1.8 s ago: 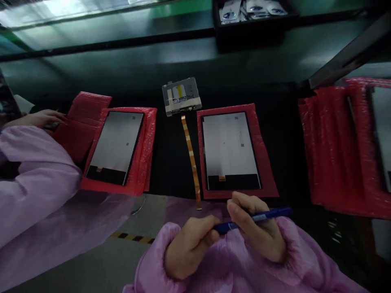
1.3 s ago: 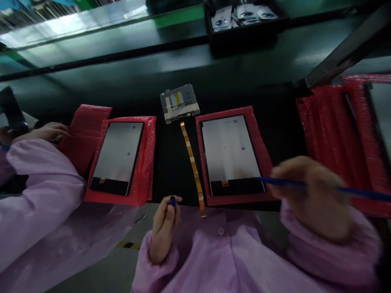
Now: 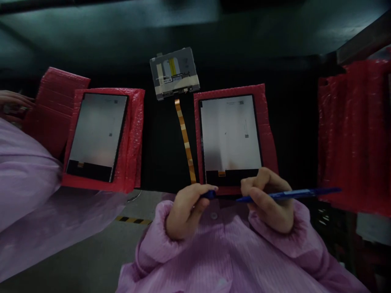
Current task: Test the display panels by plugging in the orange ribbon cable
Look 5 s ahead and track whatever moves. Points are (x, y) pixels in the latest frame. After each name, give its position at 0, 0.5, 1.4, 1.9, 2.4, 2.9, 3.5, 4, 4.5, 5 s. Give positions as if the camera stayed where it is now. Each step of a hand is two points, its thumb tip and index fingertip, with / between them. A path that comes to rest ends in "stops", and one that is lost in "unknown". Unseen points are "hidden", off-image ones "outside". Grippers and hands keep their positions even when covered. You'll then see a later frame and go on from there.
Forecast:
blue marker pen: (288, 195) (277, 203) (154, 143) (151, 136) stops
blue pen cap: (209, 195) (222, 205) (149, 163) (150, 154) stops
orange ribbon cable: (187, 148) (187, 148) (187, 148) (187, 148) (163, 139) (203, 125) (200, 126) (196, 132) stops
left hand: (205, 198)/(215, 188) (222, 211)/(228, 206) (156, 158)/(153, 155) (184, 193)/(182, 208) (181, 180)/(186, 182) (209, 170)/(208, 167) (217, 181)/(217, 173) (215, 186)/(214, 184) stops
right hand: (250, 185)/(261, 196) (244, 195)/(252, 208) (251, 180)/(266, 144) (242, 189)/(256, 147) (248, 176)/(244, 147) (211, 165)/(209, 164) (219, 163)/(218, 163) (218, 167)/(215, 168) stops

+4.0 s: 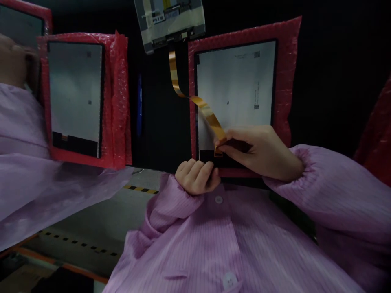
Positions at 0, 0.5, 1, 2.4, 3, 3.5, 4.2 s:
left hand: (215, 168)/(214, 166) (213, 167)/(214, 166) (213, 167)/(214, 166) (213, 166)/(219, 156) (212, 166)/(219, 155) (147, 63)/(151, 44) (143, 34)/(144, 17)
right hand: (221, 147)/(216, 147) (221, 146)/(218, 148) (221, 148)/(218, 150) (221, 148)/(217, 152) (228, 140)/(220, 136) (258, 99)/(249, 85) (257, 96)/(248, 85)

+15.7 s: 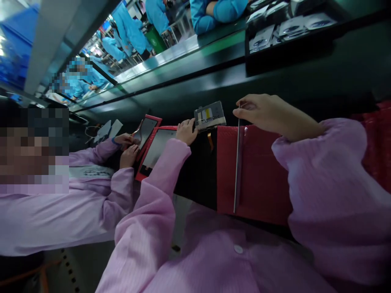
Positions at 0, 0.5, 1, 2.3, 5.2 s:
orange ribbon cable: (211, 142) (211, 142) (211, 142) (223, 159) (208, 173)
display panel: (237, 159) (237, 157) (272, 164) (251, 165) (251, 165)
left hand: (195, 127)/(195, 118) (193, 130)/(199, 121) (200, 175)/(205, 171) (234, 199)/(230, 173) (187, 190)/(196, 190)
right hand: (235, 110)/(236, 106) (235, 111)/(236, 105) (272, 110)/(271, 102) (241, 198)/(238, 196) (255, 189)/(250, 176)

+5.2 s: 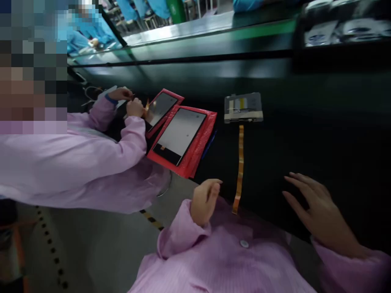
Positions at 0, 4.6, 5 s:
blue marker pen: (209, 145) hidden (319, 211)
left hand: (215, 182)/(220, 183) (272, 226)/(271, 205) (223, 166)/(223, 159)

